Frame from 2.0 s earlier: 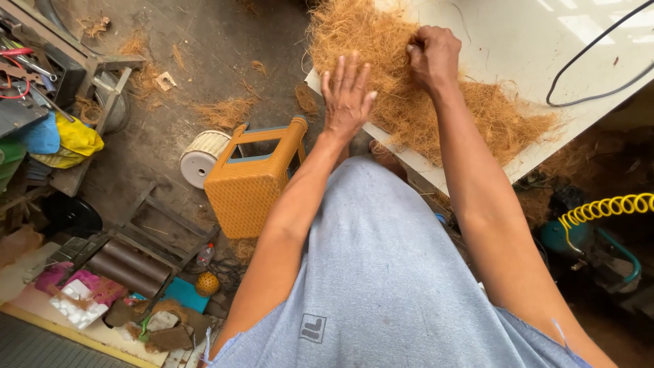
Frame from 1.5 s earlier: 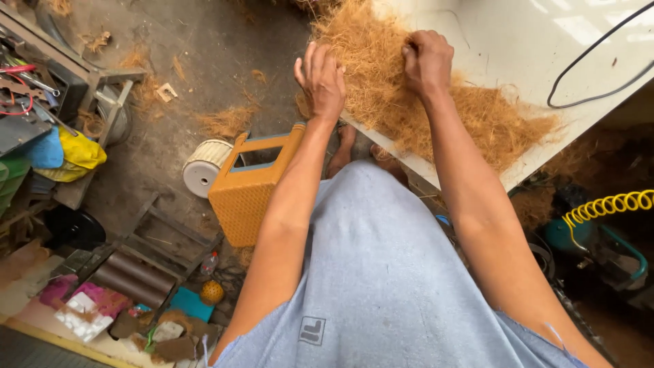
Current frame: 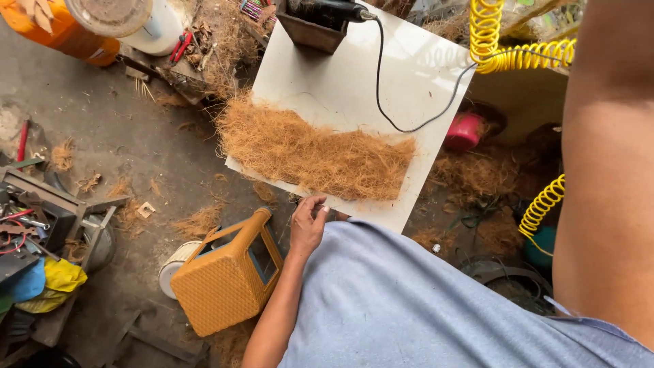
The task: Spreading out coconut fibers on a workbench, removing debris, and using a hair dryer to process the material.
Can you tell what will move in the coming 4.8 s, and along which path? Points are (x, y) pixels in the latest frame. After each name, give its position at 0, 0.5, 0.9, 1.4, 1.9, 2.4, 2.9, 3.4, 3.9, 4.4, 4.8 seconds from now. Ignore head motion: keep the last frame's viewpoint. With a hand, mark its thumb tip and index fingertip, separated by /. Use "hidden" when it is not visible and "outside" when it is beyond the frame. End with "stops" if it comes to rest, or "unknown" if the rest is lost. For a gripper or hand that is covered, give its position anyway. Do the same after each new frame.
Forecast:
green spray gun with metal cup: hidden hidden hidden (430, 202) (417, 191) (384, 173) (403, 185) (422, 169) (362, 161) (315, 146) (311, 142)
left hand: (326, 208)/(324, 198) (323, 211)/(321, 201) (309, 212)/(305, 203) (305, 218)/(298, 210) (308, 228)/(303, 219) (298, 232)/(295, 224) (295, 236)/(290, 229) (297, 236)/(292, 229) (295, 243)/(290, 237) (288, 247)/(283, 241) (283, 255)/(279, 249)

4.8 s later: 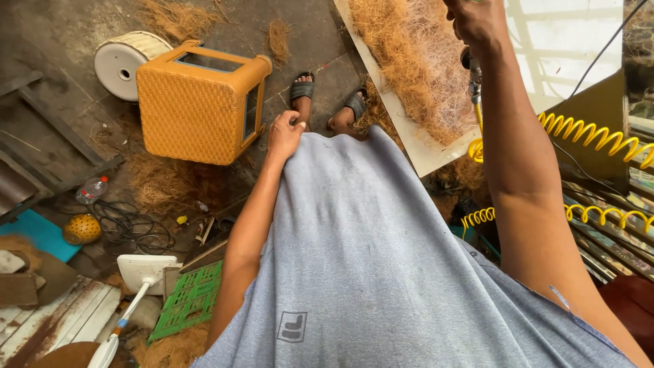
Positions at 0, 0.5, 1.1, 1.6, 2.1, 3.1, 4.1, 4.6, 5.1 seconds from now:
coconut fiber mat: (414, 59) (414, 59) (414, 59) (414, 59) (414, 59) (409, 21) (426, 58) (417, 56) (418, 55)
green spray gun with metal cup: (468, 20) (440, 46) (465, 136) (446, 132) (402, 34) (439, 58) (419, 33) (458, 35) (476, 126)
left hand: (303, 123)/(299, 114) (302, 119)/(298, 111) (306, 115)/(303, 106) (297, 111)/(295, 102) (269, 104)/(267, 96) outside outside outside outside
right hand: outside (426, 62)/(432, 73) (450, 156)/(456, 156) (434, 148)/(440, 149) (388, 56)/(398, 73) (410, 75)/(410, 86) (395, 54)/(397, 66) (435, 48)/(438, 61) (458, 138)/(462, 133)

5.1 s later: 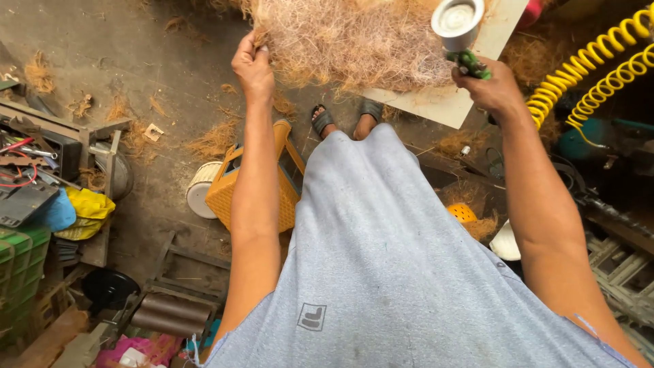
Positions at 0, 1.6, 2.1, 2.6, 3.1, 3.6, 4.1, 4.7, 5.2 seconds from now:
coconut fiber mat: (363, 39) hidden hidden hidden (356, 57) (366, 47) (339, 42) (342, 43) (343, 38)
green spray gun with metal cup: (463, 49) (456, 1) (412, 57) (492, 80) (459, 74) (348, 67) (356, 8) outside outside
right hand: (452, 75)/(456, 64) (451, 22)/(452, 17) (414, 76)/(422, 76) (485, 106)/(491, 99) (445, 100)/(451, 100) (339, 96)/(351, 100) (327, 48)/(338, 49) (353, 31)/(361, 37) outside

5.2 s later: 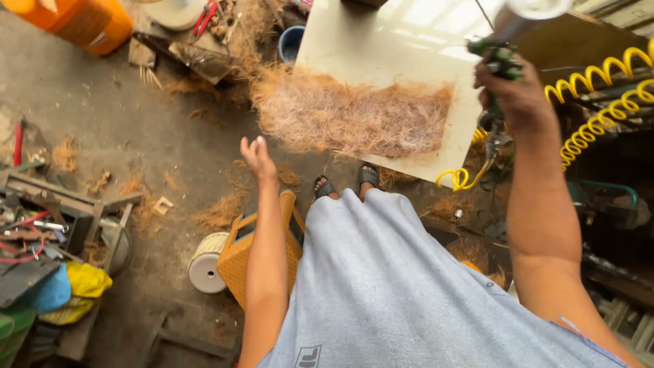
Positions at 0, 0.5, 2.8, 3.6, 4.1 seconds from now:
green spray gun with metal cup: (506, 49) (612, 117) outside hidden hidden
left hand: (258, 139)/(243, 138) (316, 149)/(307, 140) (419, 124)/(408, 112) (408, 129)/(397, 119) (343, 138)/(332, 134)
right hand: (475, 72)/(482, 63) (581, 115)/(582, 119) unknown

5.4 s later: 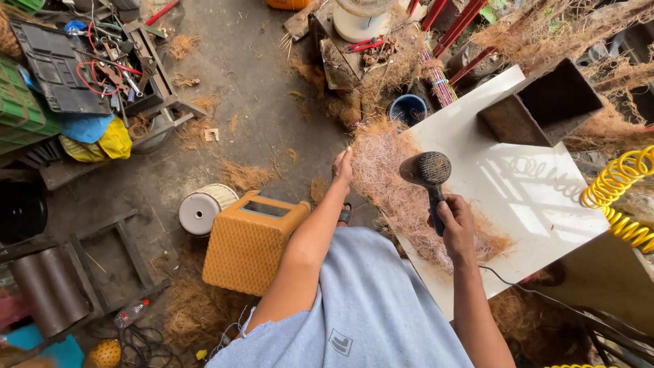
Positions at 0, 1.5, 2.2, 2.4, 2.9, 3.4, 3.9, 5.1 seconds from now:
coconut fiber mat: (414, 199) (421, 203) (426, 202) (427, 202) (413, 193) stops
black hair dryer: (429, 176) (448, 175) (463, 186) (467, 188) (478, 217) (514, 266) (499, 260) (515, 281)
left hand: (350, 146)/(349, 150) (367, 136)/(374, 148) (372, 127)/(389, 141) (374, 126)/(390, 137) (355, 142)/(354, 148) (344, 165)/(338, 166) (385, 225)/(381, 221) (401, 246)/(406, 246)
right hand: (442, 203)/(438, 200) (458, 206)/(452, 202) (471, 216)/(464, 215) (474, 219)/(467, 217) (482, 244)/(477, 243) (514, 292)/(510, 293) (501, 287)/(494, 286) (518, 308)/(509, 306)

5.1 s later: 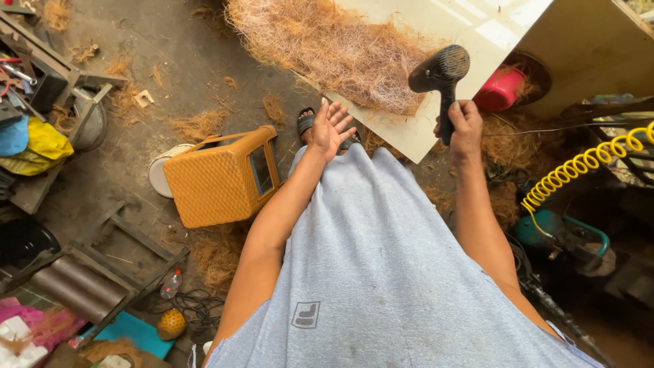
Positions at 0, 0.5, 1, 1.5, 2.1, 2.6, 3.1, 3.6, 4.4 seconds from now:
coconut fiber mat: (329, 53) (329, 53) (329, 53) (329, 53) (329, 53) (329, 53) (329, 53) (329, 53) (328, 39)
black hair dryer: (442, 74) (382, 52) (381, 37) (378, 32) (368, 39) (349, 29) (320, 14) (326, 17) outside
left hand: (323, 99)/(339, 103) (298, 88)/(318, 90) (288, 85)/(309, 85) (287, 78)/(275, 62) (228, 82)/(227, 75) (236, 89)/(234, 83) (229, 77)/(236, 76) (247, 50)/(242, 48) (248, 18)/(233, 27)
right hand: (455, 102)/(449, 107) (402, 78)/(399, 82) (398, 61)/(396, 68) (395, 53)/(394, 63) (383, 62)/(383, 76) (366, 51)/(367, 63) (339, 46)/(342, 55) (344, 43)/(346, 54) outside/(306, 3)

